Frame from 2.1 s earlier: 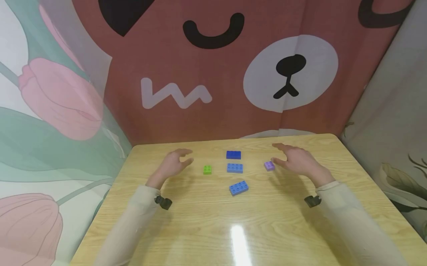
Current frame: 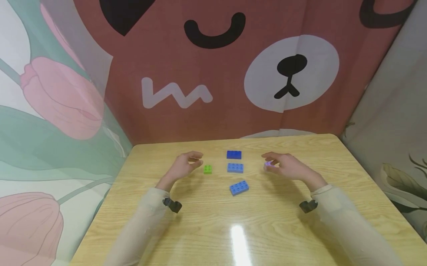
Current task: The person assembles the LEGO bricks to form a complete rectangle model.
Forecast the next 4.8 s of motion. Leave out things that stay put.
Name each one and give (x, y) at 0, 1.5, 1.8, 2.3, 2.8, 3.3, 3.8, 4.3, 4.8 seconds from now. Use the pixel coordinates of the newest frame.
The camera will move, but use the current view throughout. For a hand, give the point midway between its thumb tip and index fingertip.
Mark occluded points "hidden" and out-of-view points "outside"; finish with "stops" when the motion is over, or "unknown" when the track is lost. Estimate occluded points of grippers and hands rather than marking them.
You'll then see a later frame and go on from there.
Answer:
left hand: (205, 158) (220, 161) (222, 163) (226, 163) (229, 164) (231, 165) (232, 166) (231, 167) (230, 169)
right hand: (265, 162) (255, 172) (254, 174) (250, 178) (248, 180) (247, 182) stops

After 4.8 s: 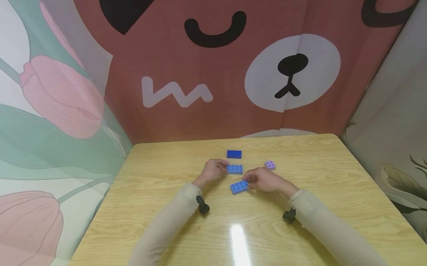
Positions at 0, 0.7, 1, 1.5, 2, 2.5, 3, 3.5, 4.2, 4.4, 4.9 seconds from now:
light blue LEGO brick: (240, 187) (245, 183) (247, 181) (251, 177) (252, 174) stops
right hand: (247, 185) (252, 181) (255, 179) (259, 176) (259, 174) (258, 172) (258, 172) (258, 168) (254, 160) (251, 158) (247, 155)

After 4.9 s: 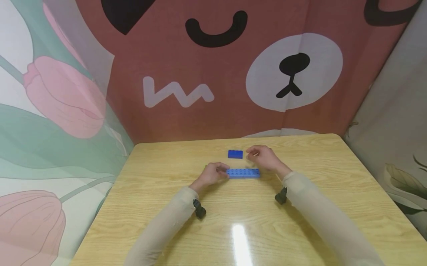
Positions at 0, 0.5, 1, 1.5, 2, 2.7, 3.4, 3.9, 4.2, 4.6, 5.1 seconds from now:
dark blue LEGO brick: (236, 154) (236, 154) (236, 154) (236, 154) (235, 154) (236, 155) (235, 155) (238, 155) (239, 156) (240, 157) (242, 161)

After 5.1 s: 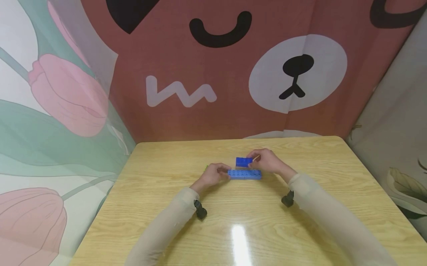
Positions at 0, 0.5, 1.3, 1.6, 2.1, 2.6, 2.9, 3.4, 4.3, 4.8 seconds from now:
dark blue LEGO brick: (244, 162) (245, 166) (245, 171) stops
left hand: (233, 174) (233, 174) (233, 173) (233, 173) (233, 174) (233, 171) (234, 169) (239, 167) (242, 170) (242, 170)

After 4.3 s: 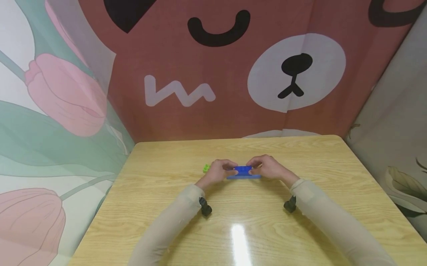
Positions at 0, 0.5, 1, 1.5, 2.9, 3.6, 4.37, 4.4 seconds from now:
right hand: (249, 170) (249, 170) (249, 170) (249, 170) (250, 169) (258, 163) (267, 160) (267, 160)

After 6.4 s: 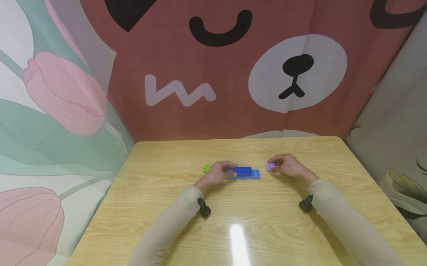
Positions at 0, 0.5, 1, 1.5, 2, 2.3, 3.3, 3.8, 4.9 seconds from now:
small purple LEGO brick: (271, 166) (271, 166) (268, 166) (264, 167) (261, 169) (259, 169) (256, 171) stops
right hand: (271, 168) (271, 167) (269, 166) (265, 168) (261, 170) (259, 169) stops

